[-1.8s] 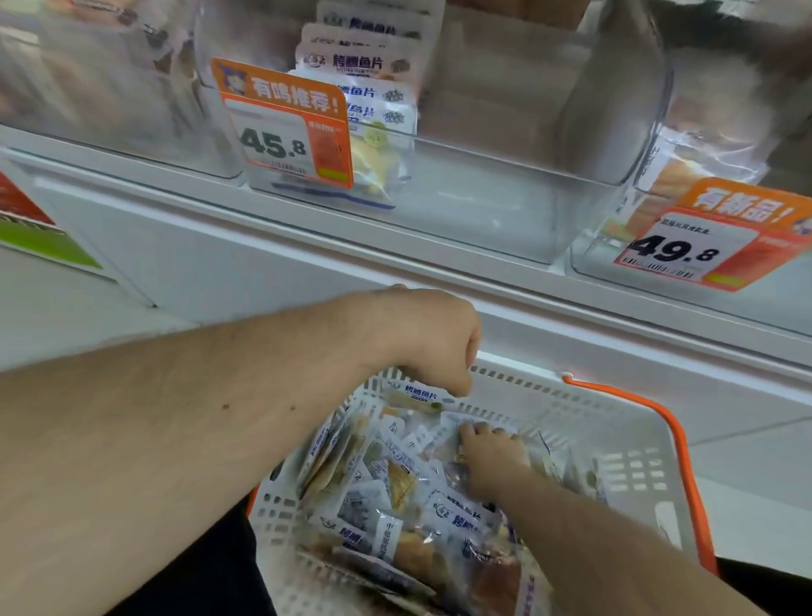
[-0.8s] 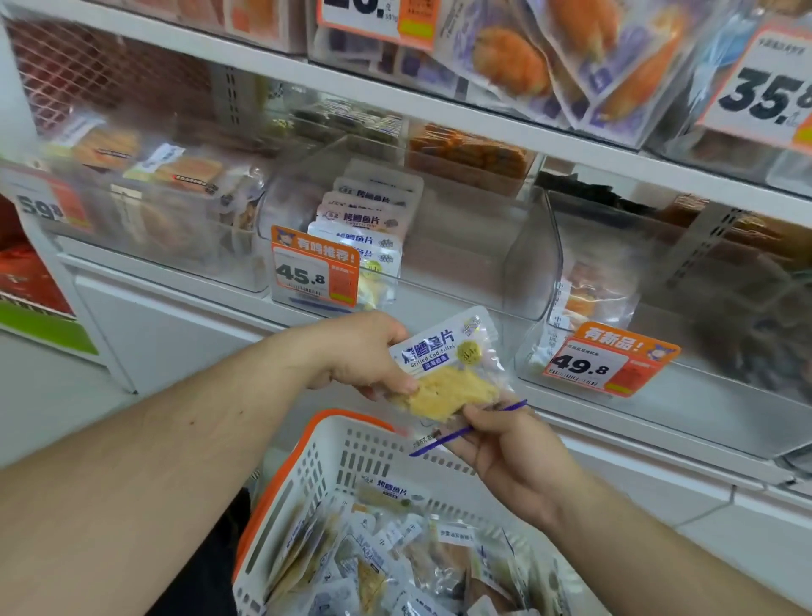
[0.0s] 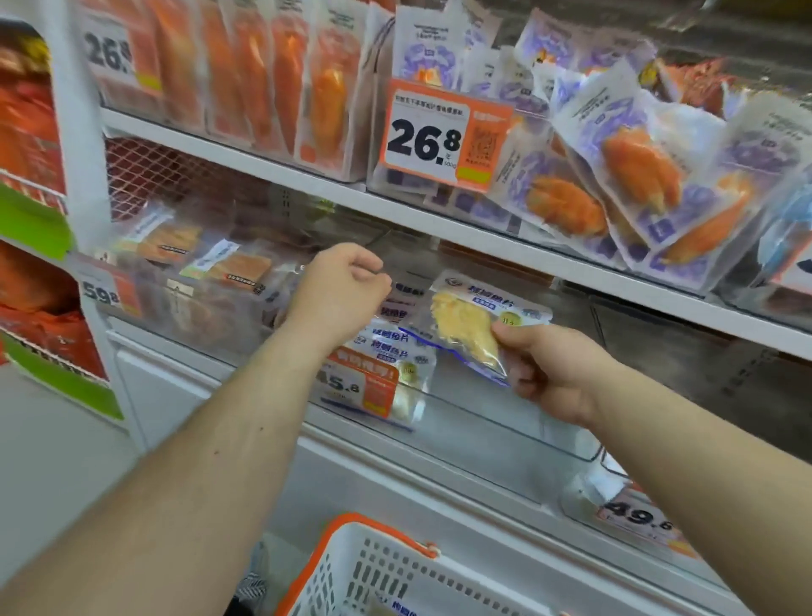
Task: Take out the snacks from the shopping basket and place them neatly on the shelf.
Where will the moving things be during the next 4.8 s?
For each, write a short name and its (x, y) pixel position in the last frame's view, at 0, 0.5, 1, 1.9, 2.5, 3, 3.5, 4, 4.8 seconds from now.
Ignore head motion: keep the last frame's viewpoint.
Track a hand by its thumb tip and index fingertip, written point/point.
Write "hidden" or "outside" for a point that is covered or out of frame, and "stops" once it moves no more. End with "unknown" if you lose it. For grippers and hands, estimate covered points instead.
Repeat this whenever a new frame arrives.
white and blue cod fillet snack packet: (475, 324) (387, 364) (382, 370) (401, 335) (403, 343) (404, 348) (405, 352) (407, 348) (413, 346)
row of white cod fillet snack packets: (396, 328) (396, 328) (396, 328) (414, 312) (412, 316) (410, 322) (412, 323) (413, 322) (419, 313)
left hand: (385, 274)/(382, 264) (352, 276)/(362, 267) (355, 279)/(364, 272) (419, 329)/(409, 261) (384, 343)/(399, 294) (382, 353)/(409, 295) (375, 348)/(402, 286) (377, 344)/(409, 283) (389, 345)/(410, 278)
right hand: (487, 332)/(498, 335) (392, 387)/(413, 382) (387, 396)/(398, 379) (396, 341)/(456, 304) (403, 364)/(425, 312) (454, 286)/(451, 297) (430, 284)/(417, 286) (435, 299)/(433, 299) (471, 288)/(461, 297)

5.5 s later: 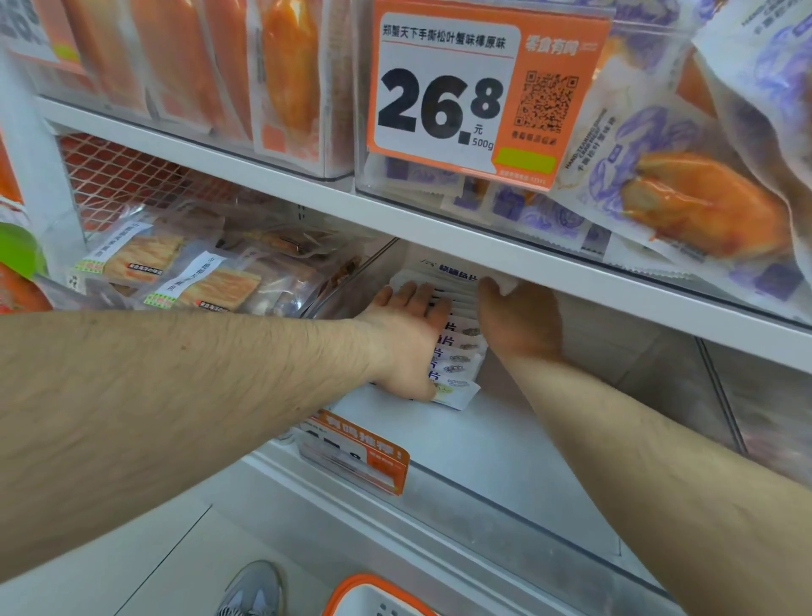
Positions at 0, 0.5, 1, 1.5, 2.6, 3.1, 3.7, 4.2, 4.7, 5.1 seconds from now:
white and blue cod fillet snack packet: (447, 385) (449, 382) (411, 384) (404, 386) (422, 380) (418, 377) (406, 378) (397, 383) (394, 384) (383, 383)
left hand: (438, 387)/(447, 293) (453, 377)/(433, 285) (437, 360)/(429, 279) (441, 350)/(433, 281) (418, 385)/(440, 290) (417, 376)/(441, 292) (432, 362)/(446, 289) (427, 375)/(447, 291) (428, 376)/(441, 304) (403, 368)/(424, 318)
right hand: (487, 272)/(498, 283) (401, 258)/(405, 288) (494, 292)/(441, 310) (489, 306)/(451, 309) (506, 339)/(487, 343) (498, 361)/(489, 372) (450, 399)/(450, 405) (430, 391)/(440, 400) (442, 388)/(445, 399) (425, 394)/(427, 395)

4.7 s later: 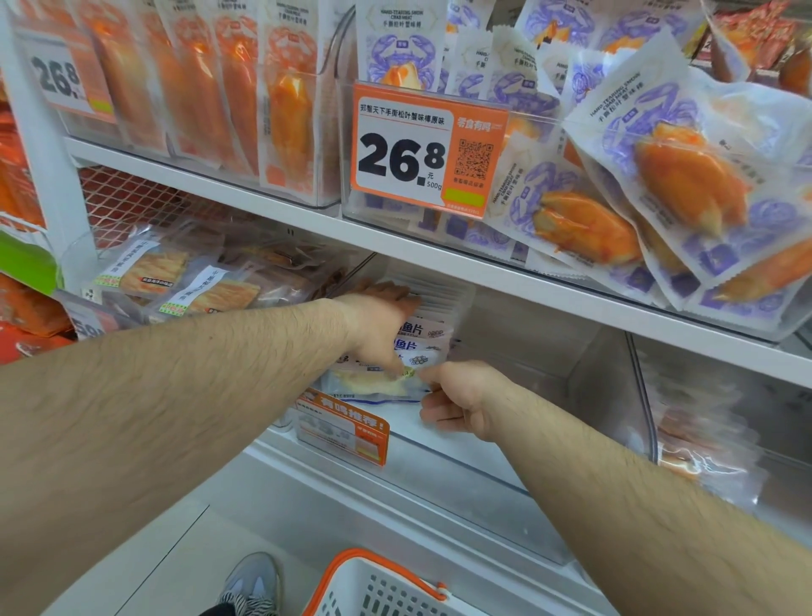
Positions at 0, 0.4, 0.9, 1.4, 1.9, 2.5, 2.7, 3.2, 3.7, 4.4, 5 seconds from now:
white and blue cod fillet snack packet: (378, 375) (369, 374) (361, 375) stops
left hand: (407, 368)/(417, 307) (385, 361)/(402, 319) (392, 359)/(407, 307) (393, 370)/(408, 309) (368, 352)/(362, 343) (362, 359)/(354, 340) (372, 371)/(359, 339) (401, 335)/(395, 303) (461, 514)/(459, 480) outside outside
right hand: (419, 378)/(423, 388) (405, 384)/(407, 384) (400, 376)/(402, 385) (400, 376)/(406, 387) (397, 366)/(401, 383) (399, 370)/(405, 382) (404, 372)/(409, 382) (448, 363)/(438, 370) (491, 451)/(479, 466) outside outside

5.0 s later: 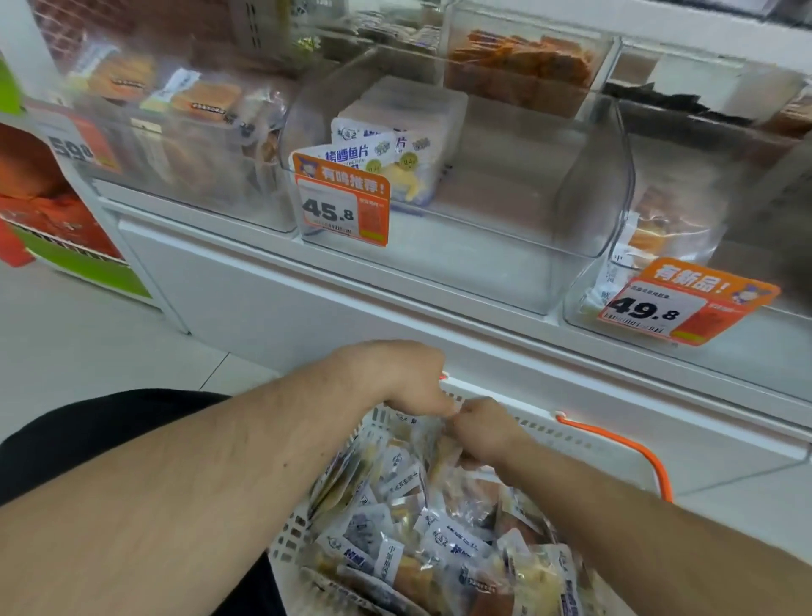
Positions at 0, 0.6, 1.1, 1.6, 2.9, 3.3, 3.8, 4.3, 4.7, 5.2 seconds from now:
white and blue cod fillet snack packet: (438, 442) (477, 319) (481, 225) (422, 165) (355, 177) stops
white and blue cod fillet snack packet: hidden hidden hidden hidden hidden hidden (454, 550) (444, 550) (467, 417) (446, 304)
left hand: (456, 407)/(433, 380) (461, 319)/(478, 300) (443, 226)/(445, 201) (279, 125)/(295, 129) (367, 165)/(375, 178) (474, 361)/(480, 364) (447, 425)/(442, 423) (453, 423)/(451, 411) (458, 359)/(446, 326) (444, 286)/(452, 270)
right hand: (458, 429)/(453, 436) (526, 291)/(560, 309) (510, 231)/(508, 217) (446, 162)/(450, 160) (425, 156)/(428, 153) (500, 283)/(501, 280) (447, 500)/(463, 499) (449, 521)/(449, 527) (473, 369)/(487, 377) (480, 270)/(496, 277)

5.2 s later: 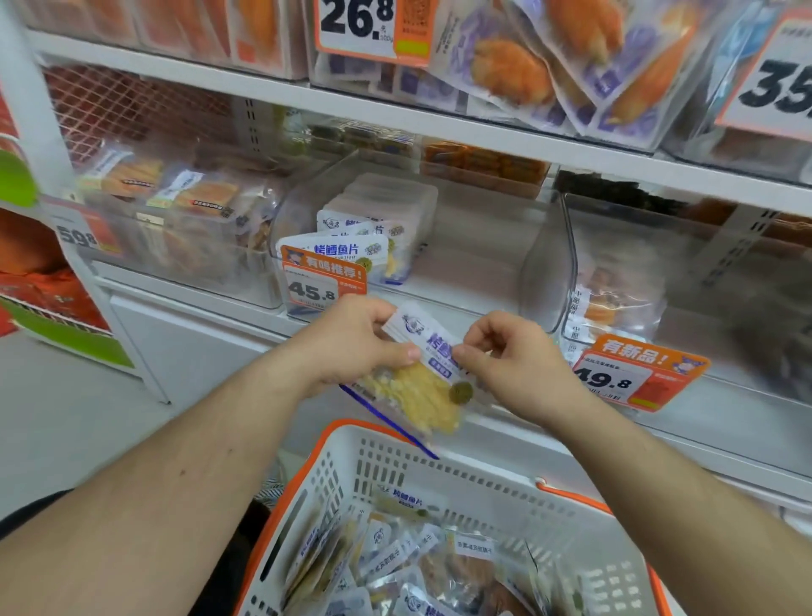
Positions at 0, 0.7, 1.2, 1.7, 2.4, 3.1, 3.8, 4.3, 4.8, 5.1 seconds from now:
white and blue cod fillet snack packet: (416, 381) (434, 237) (393, 272) (356, 275) (358, 276) (340, 270) stops
white and blue cod fillet snack packet: hidden hidden hidden hidden hidden outside outside (444, 523) (432, 431) (423, 347)
left hand: (416, 361)/(423, 347) (343, 234)/(346, 230) (284, 222)/(293, 223) (298, 229)/(306, 229) (313, 243)/(319, 245) (442, 468)/(441, 473) (438, 495)/(435, 499) (438, 459)/(433, 441) (435, 415)/(437, 405) (403, 340)/(411, 324)
right hand: (448, 346)/(463, 352) (473, 252)/(469, 239) (421, 276)/(417, 268) (372, 283)/(381, 280) (376, 280)/(386, 278) (453, 400)/(447, 405) outside/(455, 615) (460, 500)/(466, 504) (457, 415)/(460, 410) (466, 369)/(467, 342)

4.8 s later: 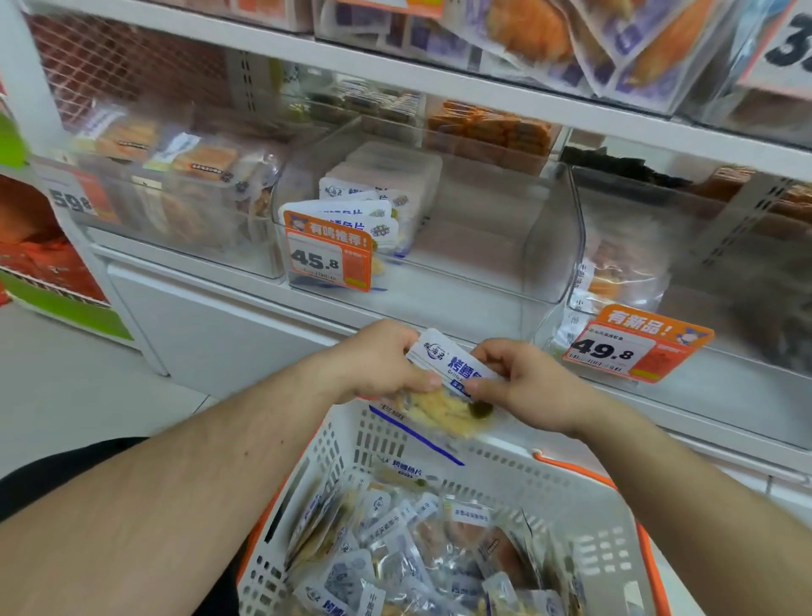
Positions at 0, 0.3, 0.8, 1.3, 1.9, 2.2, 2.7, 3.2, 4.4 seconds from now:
white and blue cod fillet snack packet: (438, 396) (432, 313) (426, 290) (447, 202) (407, 265) (372, 253) (352, 246) stops
left hand: (438, 383)/(441, 375) (409, 309)/(417, 292) (403, 287)/(410, 267) (362, 257)/(369, 265) (375, 269)/(380, 280) (377, 272)/(382, 282) (382, 277)/(387, 284) (400, 306)/(402, 317) (424, 462)/(427, 461)
right hand: (461, 384)/(464, 379) (471, 338)/(472, 312) (464, 297)/(456, 275) (478, 197)/(472, 186) (436, 266)/(439, 270) (398, 257)/(401, 266) (375, 252)/(368, 262) (440, 229)/(428, 236) (411, 546)/(418, 546)

